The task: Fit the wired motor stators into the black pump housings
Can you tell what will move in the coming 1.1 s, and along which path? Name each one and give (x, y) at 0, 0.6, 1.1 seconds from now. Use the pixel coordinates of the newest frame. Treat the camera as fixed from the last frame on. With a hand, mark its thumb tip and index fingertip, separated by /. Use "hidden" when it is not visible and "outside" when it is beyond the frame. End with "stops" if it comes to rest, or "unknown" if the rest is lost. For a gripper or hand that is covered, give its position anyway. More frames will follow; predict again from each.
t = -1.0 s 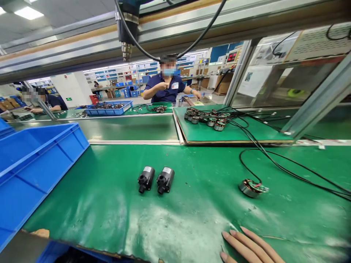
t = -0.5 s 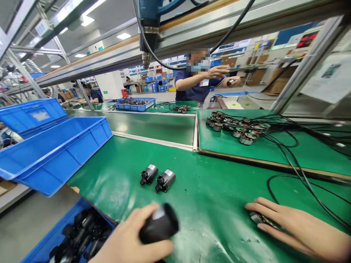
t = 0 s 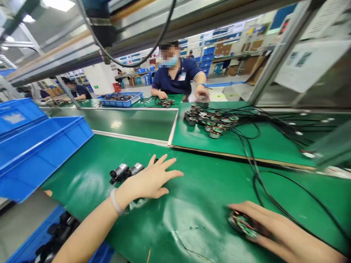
black pump housing: (137, 195) (160, 172) (160, 172)
wired motor stator with green circuit board: (243, 224) (225, 229) (228, 234)
left hand: (164, 193)/(183, 177) (226, 237)/(222, 204) (233, 241)/(226, 210)
right hand: (241, 234)/(226, 213) (229, 236)/(211, 208) (228, 236)/(213, 215)

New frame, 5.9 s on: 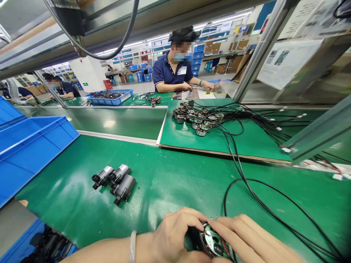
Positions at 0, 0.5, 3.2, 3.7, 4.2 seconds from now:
black pump housing: (196, 238) (195, 226) (191, 228) (186, 234) (194, 225)
wired motor stator with green circuit board: hidden (208, 233) (206, 231) (196, 244) (200, 235)
left hand: outside/(205, 229) outside/(213, 246) outside/(197, 222) outside/(193, 232) (209, 262)/(194, 233)

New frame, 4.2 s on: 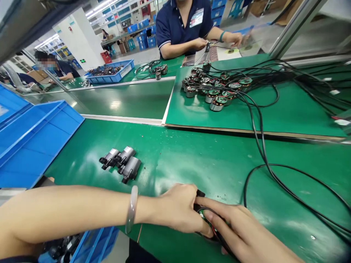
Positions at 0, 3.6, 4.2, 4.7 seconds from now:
black pump housing: (131, 169) (194, 195) (192, 193) (190, 192)
wired motor stator with green circuit board: hidden (224, 205) (211, 198) (208, 196)
left hand: (213, 243)/(200, 214) (220, 229)/(202, 184) (211, 216)/(203, 184) (215, 217)/(201, 181)

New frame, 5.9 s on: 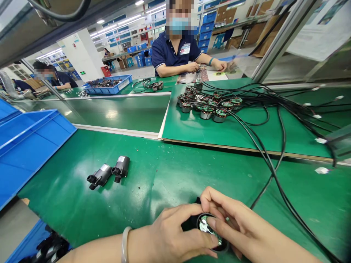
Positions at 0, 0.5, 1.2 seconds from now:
left hand: (220, 259)/(215, 241) (227, 249)/(214, 239) (229, 255)/(201, 219)
right hand: (201, 208)/(205, 216) (206, 217)/(186, 199) (216, 244)/(189, 193)

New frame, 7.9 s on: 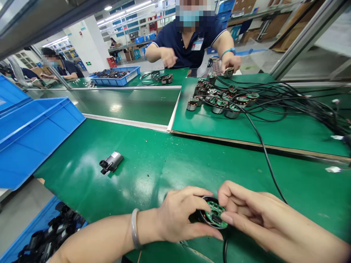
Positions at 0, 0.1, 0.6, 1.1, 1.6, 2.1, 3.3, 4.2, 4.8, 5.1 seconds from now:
black pump housing: (201, 213) (200, 210) (202, 211) (208, 221) (208, 221) (211, 226) (199, 208) (203, 209) (207, 209) (210, 210)
wired motor stator with green circuit board: (215, 213) (214, 211) (212, 213) (222, 224) (220, 222) (223, 225) (214, 210) (218, 206) (218, 209) (220, 211)
left hand: (232, 249)/(212, 211) (231, 246)/(214, 217) (231, 247)/(220, 224) (230, 233)/(221, 210) (240, 233)/(217, 214) (232, 221)/(222, 217) (225, 226)/(211, 199) (222, 221)/(213, 204) (223, 221)/(218, 202) (220, 219)/(221, 206)
right hand: (218, 211)/(224, 213) (215, 211)/(225, 218) (210, 201)/(216, 208) (223, 212)/(204, 203) (217, 211)/(198, 208) (219, 210)/(200, 216) (214, 205)/(212, 208) (213, 192)/(212, 205) (221, 209)/(231, 215) (223, 200)/(235, 215)

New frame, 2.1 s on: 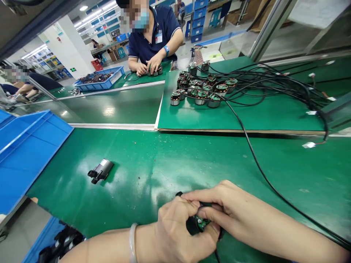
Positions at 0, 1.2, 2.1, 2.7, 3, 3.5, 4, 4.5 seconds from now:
black pump housing: (192, 223) (181, 207) (186, 207) (188, 206) (191, 207) (184, 206) (185, 214) (189, 222)
wired motor stator with green circuit board: (203, 221) (195, 206) (198, 202) (200, 204) (201, 206) (197, 207) (196, 211) (197, 218)
left hand: (211, 215)/(201, 213) (205, 221)/(189, 197) (203, 216)/(193, 200) (205, 216)/(197, 199) (202, 214)/(200, 202) (208, 228)/(200, 215) (204, 212)/(193, 200) (197, 217)/(193, 205)
right hand: (200, 206)/(182, 214) (194, 202)/(195, 204) (192, 189)/(194, 201) (203, 203)/(215, 207) (202, 195)/(217, 207) (194, 195)/(180, 186) (194, 197)/(175, 193) (187, 205)/(171, 206)

